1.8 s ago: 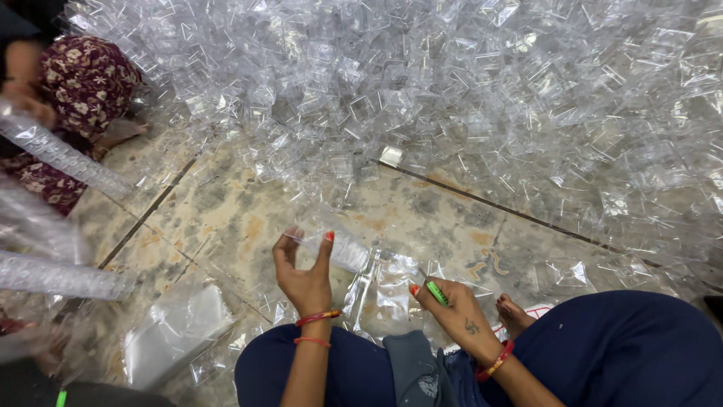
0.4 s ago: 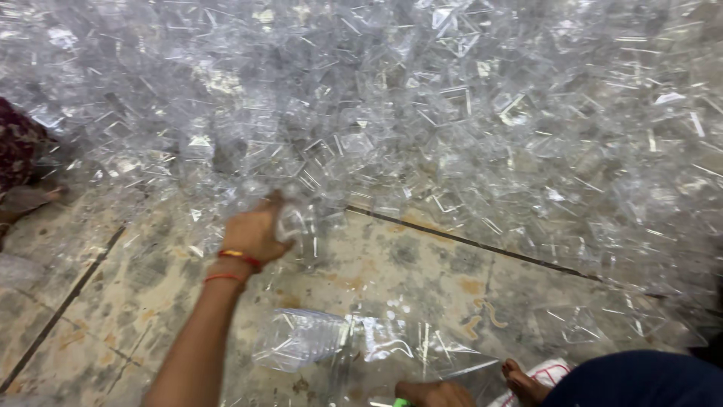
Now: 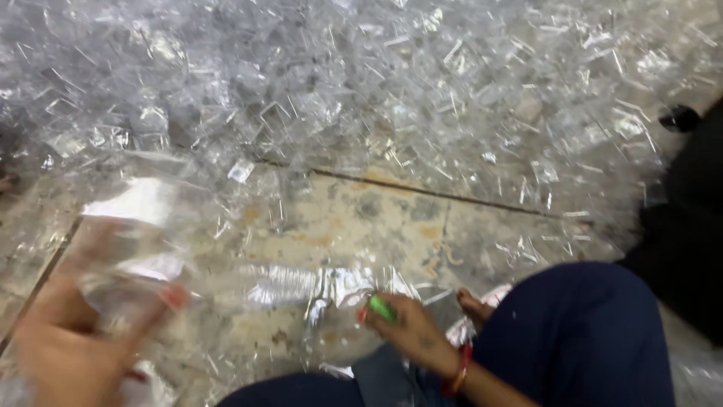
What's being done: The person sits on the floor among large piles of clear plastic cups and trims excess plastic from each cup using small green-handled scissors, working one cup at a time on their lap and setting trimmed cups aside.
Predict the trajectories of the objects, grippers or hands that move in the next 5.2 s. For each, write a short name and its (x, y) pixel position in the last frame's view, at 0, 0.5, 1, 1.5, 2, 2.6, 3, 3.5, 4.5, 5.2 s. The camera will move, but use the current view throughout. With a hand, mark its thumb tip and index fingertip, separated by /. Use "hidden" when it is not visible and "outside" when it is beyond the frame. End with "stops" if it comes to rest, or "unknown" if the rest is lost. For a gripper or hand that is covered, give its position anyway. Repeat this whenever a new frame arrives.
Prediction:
green-handled cutter: (381, 308) (422, 308) (427, 308) (395, 312) (415, 277) (425, 289) (414, 291) (415, 301) (411, 286) (419, 277)
clear plastic cup: (133, 249) (371, 303) (359, 298) (358, 300) (373, 300) (383, 301) (384, 311) (373, 316) (371, 315) (265, 317)
left hand: (187, 300)/(145, 248) (357, 321)/(369, 285) (353, 308)/(347, 273) (357, 312)/(343, 268) (391, 326)/(353, 262) (394, 327)/(361, 264) (347, 311)/(382, 275) (356, 333)/(373, 276) (331, 321)/(378, 283) (256, 338)/(228, 284)
right hand: (365, 312)/(367, 315) (422, 262)/(404, 285) (404, 279)/(408, 287) (370, 322)/(401, 329) (395, 323)/(421, 287) (406, 317)/(428, 298) (398, 341)/(421, 304) (395, 321)/(423, 314) (392, 335)/(420, 305) (399, 292)/(424, 288)

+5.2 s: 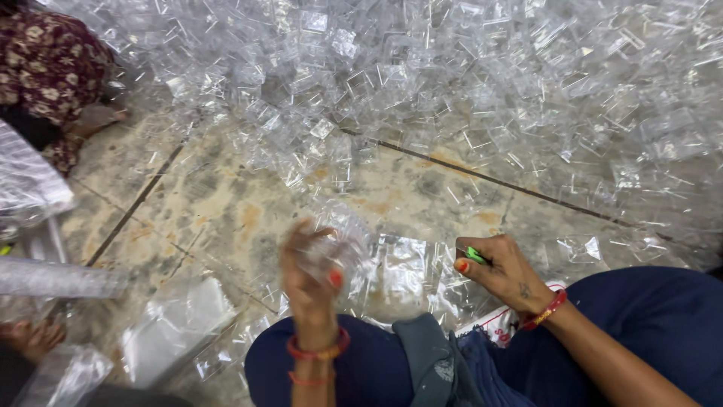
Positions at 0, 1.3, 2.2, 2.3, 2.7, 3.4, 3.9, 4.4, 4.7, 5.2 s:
green-handled cutter: (474, 256) (491, 238) (477, 233) (475, 235) (474, 240) (467, 261) (467, 250) (468, 238) (463, 240) (512, 182)
clear plastic cup: hidden (433, 214) (427, 236) (425, 237) (424, 259) (425, 257) (422, 273) (293, 208) (304, 210) hidden
left hand: (327, 267)/(304, 221) (432, 219)/(441, 207) (422, 248)/(403, 231) (417, 247)/(406, 236) (406, 239)/(422, 239) (407, 239)/(427, 240) (431, 290)/(406, 243) (315, 207)/(270, 182) (340, 220)/(275, 191) (360, 262)/(270, 247)
right hand: (453, 264)/(476, 268) (504, 201)/(489, 204) (447, 243)/(444, 216) (443, 248)/(442, 221) (441, 253)/(453, 233) (444, 269)/(462, 266) (448, 250)/(443, 257) (447, 241)/(447, 236) (446, 249)/(449, 241) (490, 190)/(510, 181)

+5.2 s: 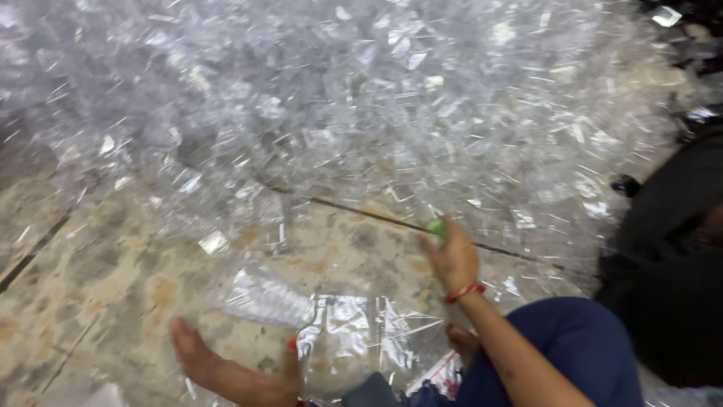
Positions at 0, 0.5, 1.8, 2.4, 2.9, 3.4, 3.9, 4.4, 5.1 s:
green-handled cutter: (435, 228) (459, 243) (422, 306) (421, 308) (413, 311) (406, 319) (399, 285) (399, 287) (420, 239)
stack of nested clear cups: (269, 298) (269, 298) (269, 298) (269, 298) (269, 298) (269, 298) (269, 298) (269, 298) (287, 279)
clear plastic cup: hidden (429, 208) (382, 322) (374, 315) (367, 314) (358, 316) (193, 269) (219, 272) hidden
left hand: (297, 332)/(189, 333) (398, 320)/(388, 293) (381, 344)/(382, 304) (375, 326)/(361, 286) (390, 327)/(353, 293) (383, 320)/(343, 295) (237, 275)/(161, 268) (286, 312)/(165, 291) (335, 321)/(311, 301)
right hand: (417, 237)/(433, 228) (435, 215)/(445, 213) (403, 337)/(430, 321) (402, 319)/(425, 320) (393, 316)/(415, 320) (387, 318)/(410, 332) (402, 284)/(407, 314) (392, 289)/(397, 311) (387, 263)/(397, 215)

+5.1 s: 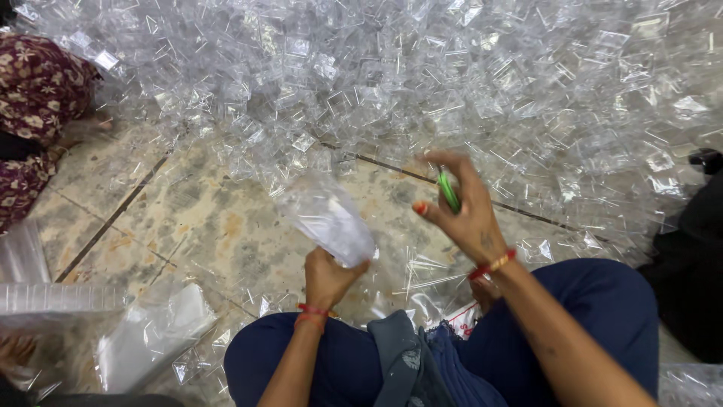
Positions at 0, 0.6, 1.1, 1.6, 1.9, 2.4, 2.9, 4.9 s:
green-handled cutter: (448, 190) (481, 191) (477, 231) (470, 225) (470, 227) (468, 231) (467, 234) hidden
stack of nested clear cups: (330, 220) (421, 264) (431, 275) (426, 272) (431, 266) (428, 272) (424, 273) hidden
clear plastic sleeve bag: (395, 285) (395, 285) (395, 285) (395, 285) (395, 285) (395, 285) (395, 285) (410, 269)
left hand: (369, 263)/(350, 245) (404, 333)/(386, 272) (400, 346)/(389, 294) (401, 326)/(391, 312) (413, 318)/(391, 311) (431, 273)/(419, 248) (448, 253)/(420, 247) (452, 279)/(425, 245)
right hand: (415, 208)/(430, 167) (468, 214)/(450, 148) (469, 188)/(454, 173) (468, 185)/(445, 176) (468, 186)/(446, 177) (465, 189)/(445, 177) (462, 190)/(444, 177) (483, 237)/(493, 210)

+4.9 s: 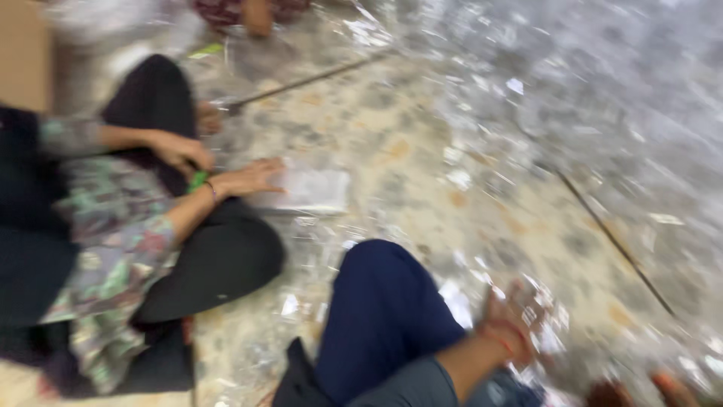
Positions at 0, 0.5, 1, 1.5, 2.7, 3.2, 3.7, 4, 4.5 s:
green-handled cutter: hidden outside (662, 350) hidden hidden (714, 378) stops
stack of nested clear cups: hidden outside outside (711, 232) (604, 194) stops
clear plastic sleeve bag: (508, 311) (482, 279) (534, 318) (534, 318) (534, 318) (547, 310) (552, 314) (549, 305) (527, 294)
left hand: (552, 358)/(547, 306) (481, 262)/(488, 231) outside (680, 269)/(695, 195) (523, 292)/(520, 264) (569, 326)/(574, 273) (525, 304)/(524, 310) (507, 307)/(510, 309) (537, 316)/(533, 270)
right hand: (651, 363)/(685, 347) (666, 365)/(716, 355) (602, 324)/(666, 328) (574, 241)/(590, 226) (617, 330)/(648, 305) (588, 310)/(581, 308) (647, 316)/(626, 307) (681, 321)/(655, 318) (589, 308)/(583, 300)

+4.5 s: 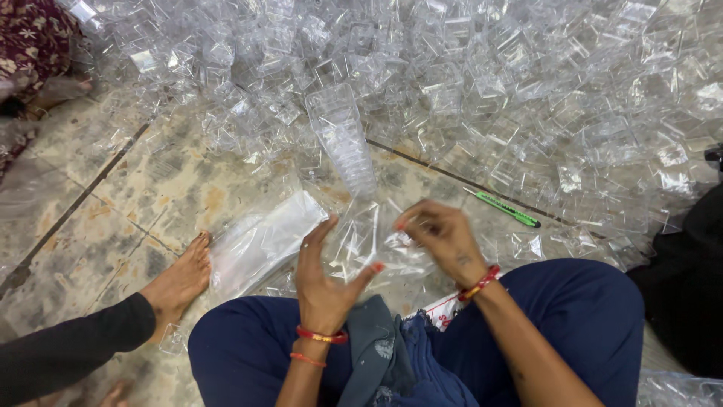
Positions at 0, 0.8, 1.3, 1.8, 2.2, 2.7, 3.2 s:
clear plastic sleeve bag: (378, 240) (375, 267) (370, 278) (430, 244) (371, 254) (364, 271) (284, 314)
left hand: (369, 262)/(340, 233) (359, 258)/(353, 250) (369, 260)/(361, 240) (320, 292)/(317, 282) (361, 288)/(349, 266) (337, 260)/(351, 285) (375, 284)/(381, 294)
right hand: (406, 225)/(402, 221) (405, 232)/(400, 228) (377, 261)/(372, 238) (527, 179)/(536, 172) (362, 280)/(366, 240) (347, 320)/(351, 316) (361, 284)/(367, 283)

